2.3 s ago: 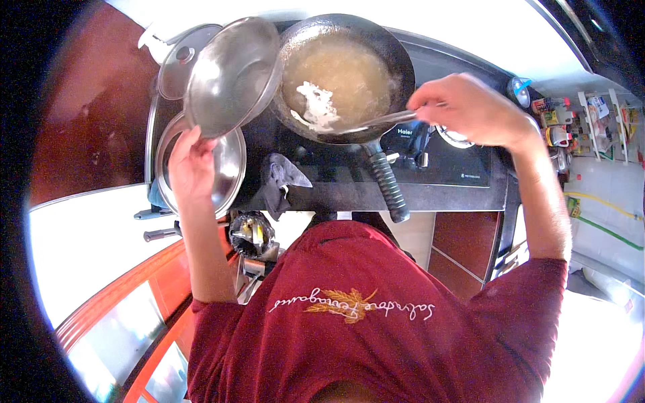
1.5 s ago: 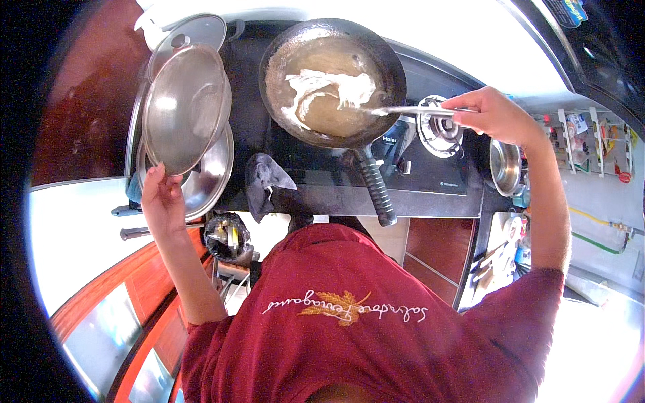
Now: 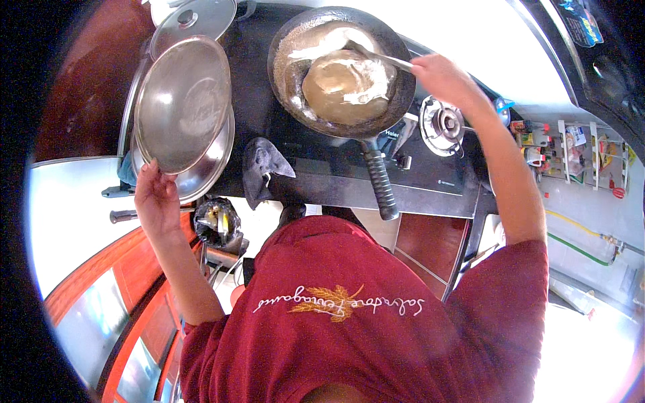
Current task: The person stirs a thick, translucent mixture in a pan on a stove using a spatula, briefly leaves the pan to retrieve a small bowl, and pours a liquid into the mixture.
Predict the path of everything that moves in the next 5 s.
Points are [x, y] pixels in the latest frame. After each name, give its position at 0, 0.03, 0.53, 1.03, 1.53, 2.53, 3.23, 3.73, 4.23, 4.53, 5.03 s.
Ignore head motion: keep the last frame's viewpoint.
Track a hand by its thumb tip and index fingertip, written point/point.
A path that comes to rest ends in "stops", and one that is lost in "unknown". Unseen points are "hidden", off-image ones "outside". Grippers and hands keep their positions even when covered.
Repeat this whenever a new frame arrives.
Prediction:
stainless steel mixing bowl: [183, 104] [185, 103] [198, 89] [183, 112] [194, 97] [187, 104] [184, 108] [178, 117] [176, 118] [179, 116] [182, 114]
long metal spatula: [388, 60] [398, 63] [418, 115] [396, 53] [383, 113] [353, 96] [350, 97] [365, 65] [359, 68] [386, 83] [389, 47]
left hand: [147, 166]/[151, 164] [148, 163]/[151, 162] [155, 147]/[155, 149] [150, 174]/[151, 172] [153, 160]/[156, 153] [149, 163]/[151, 161] [149, 168]/[150, 163] [144, 180]/[148, 174] [144, 182]/[147, 176] [146, 178]/[150, 172] [146, 175]/[150, 169]
right hand: [417, 74]/[418, 75] [426, 77]/[426, 79] [462, 115]/[455, 103] [436, 69]/[430, 66] [420, 113]/[415, 106] [400, 91]/[392, 91] [385, 73]/[400, 74] [402, 43]/[416, 43] [385, 50]/[396, 45] [428, 70]/[433, 61] [425, 47]/[427, 39]

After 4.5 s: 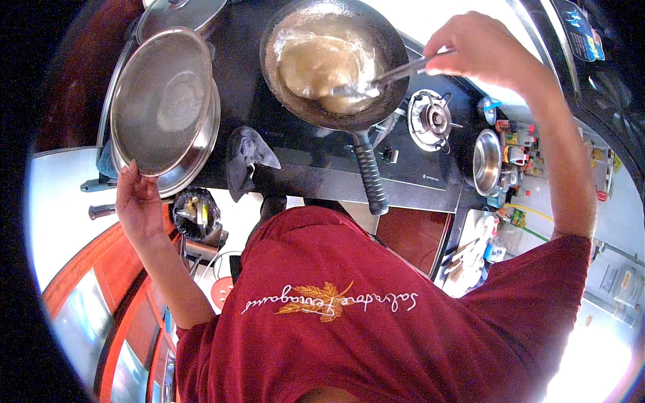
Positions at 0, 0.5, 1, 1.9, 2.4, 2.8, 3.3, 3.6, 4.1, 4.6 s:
stainless steel mixing bowl: [162, 102] [166, 99] [172, 94] [181, 96] [186, 93] [185, 85] [173, 107] [166, 102] [169, 107] [170, 108]
long metal spatula: [388, 78] [392, 41] [393, 83] [373, 51] [418, 55] [402, 53] [362, 22] [395, 22] [351, 41] outside
left hand: [126, 170]/[130, 163] [126, 167]/[130, 160] [131, 162]/[134, 155] [138, 160]/[140, 155] [142, 155]/[143, 154] [143, 151]/[142, 150] [138, 172]/[138, 169] [133, 168]/[132, 167] [137, 171]/[135, 171] [137, 173]/[135, 172]
right hand: [433, 69]/[438, 60] [430, 45]/[432, 37] [424, 93]/[423, 84] [409, 66]/[406, 53] [446, 63]/[452, 57] [437, 58]/[451, 52] [392, 16]/[401, 7] [431, 6]/outside [372, 13]/[379, 5] outside

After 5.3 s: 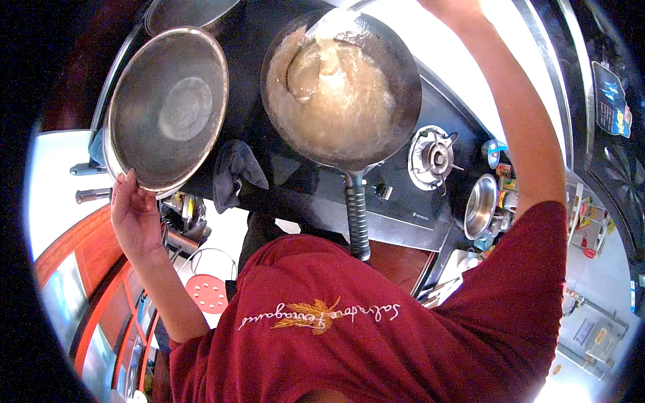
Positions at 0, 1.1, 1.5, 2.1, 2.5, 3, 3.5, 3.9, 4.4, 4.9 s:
stainless steel mixing bowl: [168, 109] [178, 90] [175, 92] [184, 84] [181, 87] [186, 77] [182, 77] [178, 80] [176, 85] [175, 87]
long metal spatula: [355, 10] [388, 55] [418, 119] [432, 126] [376, 93] [392, 97] [357, 132] [406, 159] [400, 130] [388, 107]
left hand: [125, 183]/[123, 180] [125, 162]/[127, 154] [121, 165]/[124, 158] [124, 155]/[126, 149] [126, 152]/[125, 149] [125, 140]/[126, 138] [121, 141]/[123, 137] [115, 147]/[119, 140] [117, 148]/[120, 145] [121, 149]/[121, 151]
right hand: outside [430, 67]/[456, 80] [446, 130]/[470, 131] [465, 142]/[478, 154] [406, 112]/[426, 116] [409, 121]/[429, 131] [391, 167]/[402, 160] [438, 184]/[447, 187] [436, 161]/[445, 172] [410, 143]/[419, 147]

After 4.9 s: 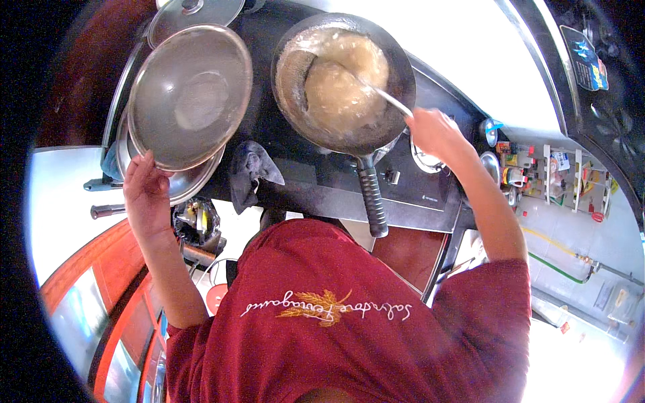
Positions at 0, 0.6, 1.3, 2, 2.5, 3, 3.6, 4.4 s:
stainless steel mixing bowl: [190, 97] [237, 85] [201, 117] [182, 123] [186, 119] [192, 114] [198, 122] [201, 117]
long metal spatula: [383, 95] [390, 114] [413, 128] [360, 108] [386, 130] [401, 107] [359, 117] [360, 112]
left hand: [144, 157]/[143, 159] [206, 146]/[206, 145] [157, 183]/[157, 184] [143, 190]/[144, 193] [145, 186]/[145, 188] [149, 179]/[151, 182] [154, 183]/[154, 186] [156, 179]/[157, 182]
right hand: [407, 123]/[416, 126] [427, 138]/[435, 143] [440, 141]/[445, 140] [395, 133]/[401, 124] [411, 145]/[414, 133] [420, 128]/[429, 122] [388, 137]/[397, 127] [388, 132]/[397, 125]

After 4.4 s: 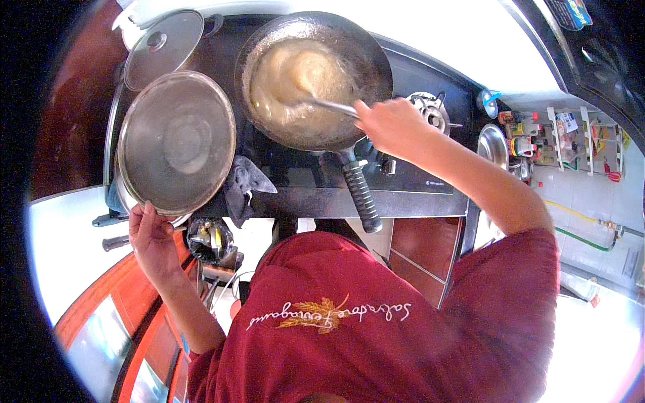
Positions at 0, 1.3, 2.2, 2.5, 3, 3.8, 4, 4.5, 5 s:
stainless steel mixing bowl: [176, 142] [176, 137] [174, 131] [172, 124] [178, 123] [177, 124] [175, 128] [179, 123] [180, 124]
long metal spatula: [333, 106] [375, 103] [320, 73] [377, 132] [386, 124] [345, 73] [368, 115] [383, 97] [356, 101]
left hand: [145, 205]/[147, 208] [143, 200]/[145, 202] [138, 192]/[141, 195] [136, 186]/[139, 190] [140, 186]/[142, 189] [138, 186]/[140, 190] [137, 188]/[139, 192] [139, 184]/[142, 185] [140, 184]/[143, 188]
right hand: [366, 121]/[374, 111] [399, 115]/[408, 107] [364, 96]/[376, 99] [411, 141]/[425, 146] [414, 135]/[427, 139] [374, 91]/[391, 91] [413, 125]/[431, 127] [419, 109]/[435, 116] [402, 111]/[410, 102]

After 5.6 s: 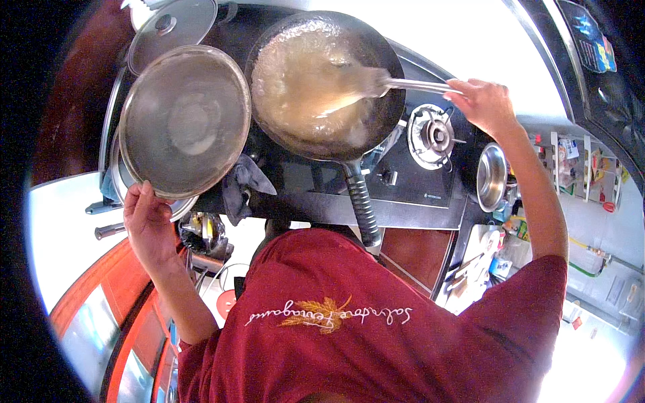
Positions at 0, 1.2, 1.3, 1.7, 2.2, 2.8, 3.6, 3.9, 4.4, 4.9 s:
stainless steel mixing bowl: [185, 121] [171, 143] [170, 141] [175, 128] [177, 122] [168, 126] [182, 128] [187, 124] stops
long metal spatula: [403, 85] [331, 58] [356, 60] [397, 106] [418, 116] [382, 132] [322, 124] [388, 94] [378, 91] [355, 84]
left hand: [142, 184]/[144, 187] [140, 209]/[141, 210] [139, 208]/[141, 210] [139, 195]/[142, 199] [137, 189]/[139, 192] [130, 196]/[133, 196] [141, 191]/[142, 193] [143, 189]/[144, 191] [141, 188]/[143, 191] [142, 182]/[144, 185]
right hand: [442, 95]/[446, 82] [373, 34]/[365, 20] [404, 30]/[396, 17] [425, 105]/[439, 102] [451, 116]/[462, 117] [420, 148]/[432, 149] [361, 149]/[349, 133] [434, 118]/[426, 105] [416, 114]/[411, 106] [384, 113]/[382, 96]

